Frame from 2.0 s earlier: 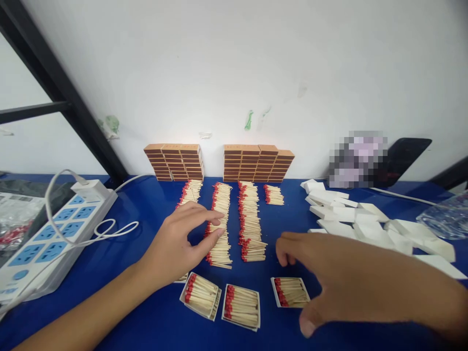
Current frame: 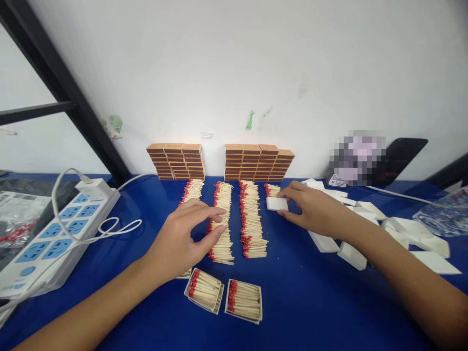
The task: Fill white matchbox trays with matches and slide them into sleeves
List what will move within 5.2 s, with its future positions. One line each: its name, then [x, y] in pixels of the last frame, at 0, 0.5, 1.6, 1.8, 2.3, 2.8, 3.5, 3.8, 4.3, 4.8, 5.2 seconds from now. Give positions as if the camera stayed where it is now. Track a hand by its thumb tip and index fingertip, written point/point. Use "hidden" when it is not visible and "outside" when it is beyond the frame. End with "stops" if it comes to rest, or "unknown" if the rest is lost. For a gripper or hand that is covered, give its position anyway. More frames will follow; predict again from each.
white matchbox tray: [277, 204] [308, 198] [305, 196] [305, 196] [305, 196] hidden hidden hidden hidden hidden hidden
white matchbox tray: [244, 299] [244, 299] [246, 297] [270, 258] [284, 221] [282, 210] [280, 210] [281, 209] [305, 199] stops
single red-tipped match: hidden hidden hidden hidden hidden hidden hidden hidden [291, 236] [285, 219] hidden
right hand: [282, 209]/[278, 201] [305, 200]/[310, 195] [245, 333]/[247, 297] [270, 274]/[267, 259] [281, 231]/[282, 222] [280, 209]/[284, 208] [280, 211]/[281, 207] [281, 216]/[282, 207] [305, 204]/[305, 194] [281, 218]/[288, 225] [254, 288]/[259, 263]

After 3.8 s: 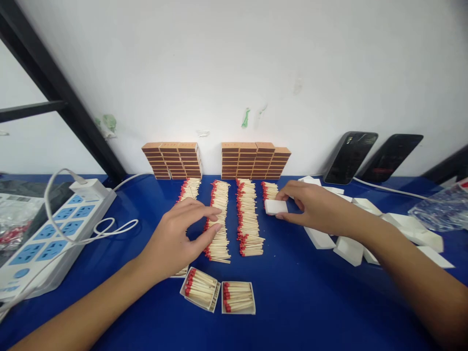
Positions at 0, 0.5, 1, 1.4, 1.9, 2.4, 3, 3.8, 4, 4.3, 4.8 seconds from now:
white matchbox tray: [276, 207] [300, 197] [299, 196] [299, 196] [299, 196] [299, 196] hidden hidden hidden hidden hidden
white matchbox tray: [238, 297] [238, 297] [238, 297] [238, 297] [284, 255] [282, 236] [279, 218] [304, 208] hidden hidden hidden
single red-tipped match: hidden [285, 234] [280, 217] hidden hidden hidden hidden hidden hidden hidden hidden
right hand: [277, 214]/[279, 205] [301, 202]/[301, 191] [277, 216]/[284, 222] [249, 286]/[254, 261] [285, 268]/[286, 258] unknown

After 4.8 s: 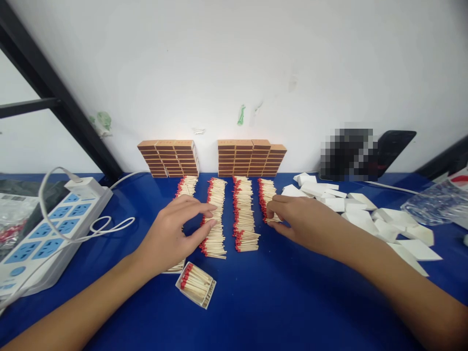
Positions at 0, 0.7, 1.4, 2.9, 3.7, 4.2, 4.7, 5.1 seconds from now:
white matchbox tray: [196, 284] [197, 281] [278, 232] [313, 195] [311, 195] [311, 195] hidden hidden
white matchbox tray: hidden hidden [201, 285] [201, 285] [201, 285] [233, 296] [282, 241] [277, 233]
right hand: [273, 218]/[275, 223] [201, 300]/[201, 270] [287, 241]/[282, 233] [310, 199]/[309, 189] [258, 235]/[261, 231] [244, 312]/[239, 293] [291, 245]/[277, 239] [278, 234]/[277, 237]

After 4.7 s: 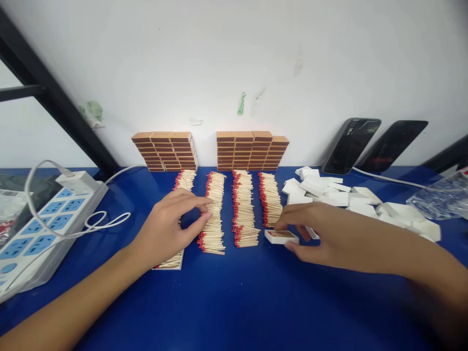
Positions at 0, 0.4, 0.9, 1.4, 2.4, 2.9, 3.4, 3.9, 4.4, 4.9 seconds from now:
white matchbox tray: [282, 236] [277, 228] [275, 223] [276, 225] hidden hidden hidden hidden hidden hidden
white matchbox tray: [169, 261] [169, 261] [169, 261] [169, 261] [169, 261] [144, 264] [140, 246] [150, 234] [153, 235] [311, 167]
left hand: [208, 214]/[214, 206] [207, 212]/[216, 202] [207, 212]/[216, 200] [206, 211]/[214, 199] [192, 190]/[196, 180] [159, 164]/[169, 173] [149, 159]/[158, 166] [148, 159]/[154, 163] [141, 157]/[148, 163] [160, 170]/[163, 169]
right hand: [291, 241]/[277, 234] [278, 229]/[277, 232] [282, 221]/[286, 220] [280, 232]/[280, 223] [262, 234]/[273, 236] [140, 275]/[155, 258] [135, 250]/[152, 249] [151, 228]/[158, 220] [150, 244]/[161, 228] [299, 168]/[313, 171]

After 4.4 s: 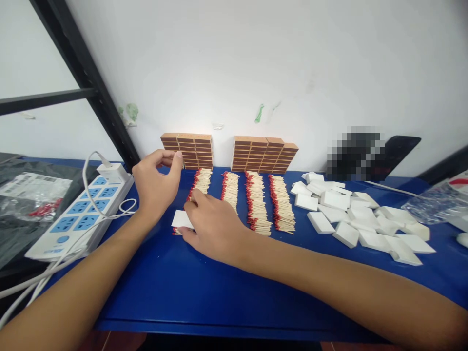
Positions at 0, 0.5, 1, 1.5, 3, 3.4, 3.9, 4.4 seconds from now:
white matchbox tray: [183, 219] [320, 170] hidden hidden hidden hidden hidden hidden
orange and brown matchbox sleeve: [203, 137] [203, 137] [203, 137] [203, 137] [203, 137] [203, 131] [208, 126] hidden
left hand: [179, 152]/[181, 158] [192, 164]/[193, 164] [192, 166]/[194, 159] [205, 154]/[209, 136] [207, 154]/[210, 134] [205, 152]/[213, 128] [215, 156]/[217, 129] unknown
right hand: [181, 226]/[188, 215] [309, 170]/[321, 174] [299, 181]/[297, 179] [291, 184]/[286, 184] [294, 181]/[290, 182] [295, 181]/[291, 182] [298, 179]/[294, 180] [295, 181]/[292, 183]

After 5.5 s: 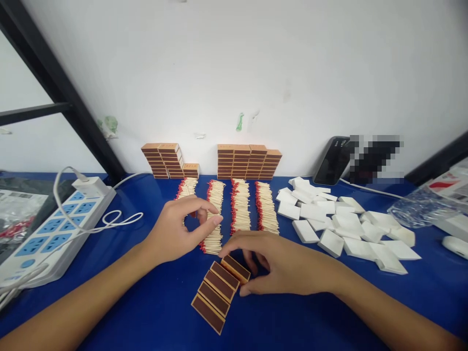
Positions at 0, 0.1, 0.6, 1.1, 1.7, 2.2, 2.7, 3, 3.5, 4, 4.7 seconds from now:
pile of empty white trays: [345, 223] [345, 223] [345, 223] [350, 223] [372, 231] [387, 231] [394, 234] [410, 239] [424, 244] [392, 231] [392, 231]
orange and brown matchbox sleeve: [235, 268] [237, 256] [236, 227] [227, 213] [232, 219] [235, 223] [236, 225] [235, 225] [235, 228] [234, 224] [230, 219]
left hand: [219, 219]/[219, 216] [223, 222]/[222, 218] [231, 224]/[233, 219] [222, 218]/[224, 206] [226, 225]/[228, 211] [226, 232]/[230, 215] [227, 235]/[231, 216] [228, 234]/[231, 215] [229, 238]/[233, 217] [227, 235]/[231, 214] [228, 231]/[227, 210]
right hand: [242, 292]/[220, 257] [242, 279]/[222, 246] [251, 230]/[227, 216] [279, 197]/[276, 194] [316, 217]/[306, 207] [336, 229]/[330, 221] [349, 222]/[346, 224] [319, 212]/[316, 199] [317, 196]/[316, 195] [303, 192]/[305, 194] [238, 220]/[238, 218]

